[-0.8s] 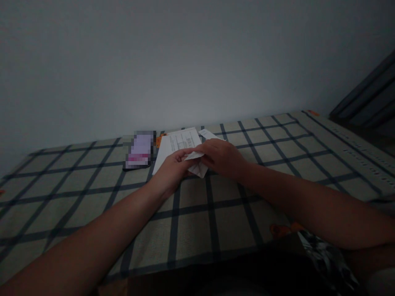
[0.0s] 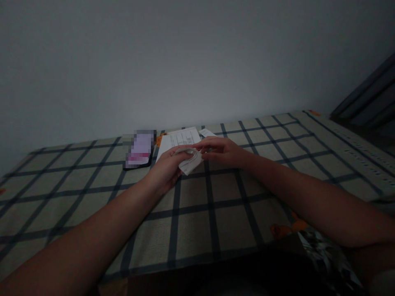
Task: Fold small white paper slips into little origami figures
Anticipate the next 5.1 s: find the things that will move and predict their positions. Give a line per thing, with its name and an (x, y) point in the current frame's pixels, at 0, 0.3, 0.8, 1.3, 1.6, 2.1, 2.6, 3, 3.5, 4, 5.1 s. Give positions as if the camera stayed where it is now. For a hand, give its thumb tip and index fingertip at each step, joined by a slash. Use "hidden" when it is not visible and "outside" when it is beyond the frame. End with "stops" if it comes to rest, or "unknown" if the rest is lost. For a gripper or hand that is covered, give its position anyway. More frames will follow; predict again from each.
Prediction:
left hand: (195, 155)/(195, 147) (197, 156)/(197, 150) (200, 159)/(199, 148) (202, 158)/(200, 148) (201, 156)/(200, 147) (199, 159)/(196, 146) stops

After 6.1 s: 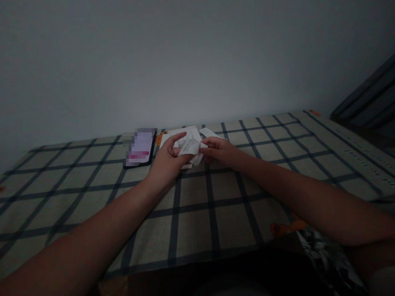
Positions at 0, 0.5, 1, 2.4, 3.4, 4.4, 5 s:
folded white printed paper slip: (193, 150) (192, 149) (192, 148) (197, 158) (198, 166) stops
left hand: (197, 154)/(186, 134) (197, 154)/(185, 133) (196, 154)/(183, 133) (196, 150)/(196, 144) (197, 151)/(196, 151) (197, 151)/(196, 155) (198, 152)/(197, 155)
right hand: (198, 151)/(197, 150) (197, 157)/(202, 163) (196, 158)/(202, 164) (200, 152)/(203, 154) (198, 156)/(201, 158) stops

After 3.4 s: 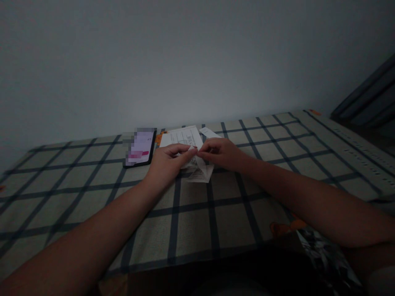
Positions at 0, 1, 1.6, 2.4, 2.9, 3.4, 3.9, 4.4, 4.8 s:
folded white printed paper slip: (198, 165) (198, 167) (199, 165) (197, 156) (196, 155) (196, 156) (196, 155) (200, 147) (200, 151)
left hand: (197, 150)/(196, 151) (197, 150)/(196, 155) (198, 152)/(197, 154) (196, 154)/(194, 139) (196, 149)/(195, 141) (197, 152)/(195, 145) (200, 155)/(197, 144) (190, 145)/(198, 143) (196, 149)/(199, 148)
right hand: (198, 156)/(201, 158) (198, 156)/(203, 157) (198, 155)/(202, 157) (199, 151)/(196, 148) (200, 148)/(198, 146) (199, 150)/(201, 148) (200, 148)/(200, 152) (204, 141)/(202, 143) (202, 144)/(203, 146)

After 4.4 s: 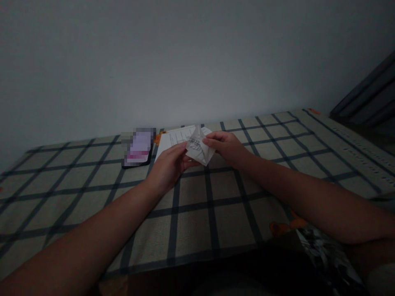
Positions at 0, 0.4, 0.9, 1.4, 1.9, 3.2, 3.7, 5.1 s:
folded white printed paper slip: (199, 146) (199, 150) (197, 157) (197, 156) (199, 155) (198, 164) (198, 167) (198, 169)
left hand: (189, 144)/(197, 142) (195, 148)/(198, 147) (196, 151)/(193, 153) (196, 150)/(195, 151) (197, 151)/(197, 148) (197, 152)/(199, 154) (195, 151)/(197, 155) (194, 150)/(193, 153)
right hand: (203, 141)/(202, 143) (201, 144)/(202, 146) (198, 150)/(202, 151) (199, 150)/(202, 151) (199, 153)/(200, 152) (197, 159)/(199, 161) (197, 162)/(201, 164) (196, 165)/(201, 165)

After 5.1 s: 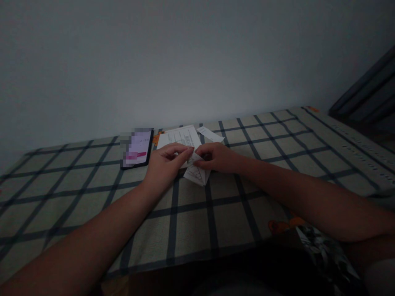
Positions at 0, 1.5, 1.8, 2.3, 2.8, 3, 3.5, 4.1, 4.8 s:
folded white printed paper slip: (197, 169) (195, 168) (197, 164) (192, 165) (192, 166) (192, 167) (194, 166) (197, 159) (195, 152)
left hand: (192, 150)/(192, 153) (188, 148)/(190, 153) (193, 152)/(194, 155) (191, 150)/(190, 155) (191, 152)/(191, 157) (193, 153)/(192, 158) (195, 153)/(196, 157) (193, 152)/(197, 145) (192, 148)/(193, 147)
right hand: (195, 165)/(200, 165) (193, 164)/(194, 164) (194, 158)/(197, 159) (194, 153)/(199, 155) (194, 155)/(200, 156) (196, 152)/(200, 155) (197, 147)/(200, 150) (199, 143)/(204, 145) (196, 150)/(202, 145)

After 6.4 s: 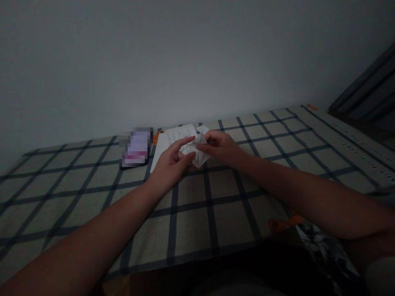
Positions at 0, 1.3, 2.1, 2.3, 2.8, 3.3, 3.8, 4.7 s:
left hand: (197, 154)/(195, 139) (197, 152)/(192, 139) (199, 157)/(189, 135) (200, 158)/(190, 136) (201, 162)/(191, 135) (203, 167)/(190, 133) (193, 148)/(191, 144) (193, 150)/(184, 132)

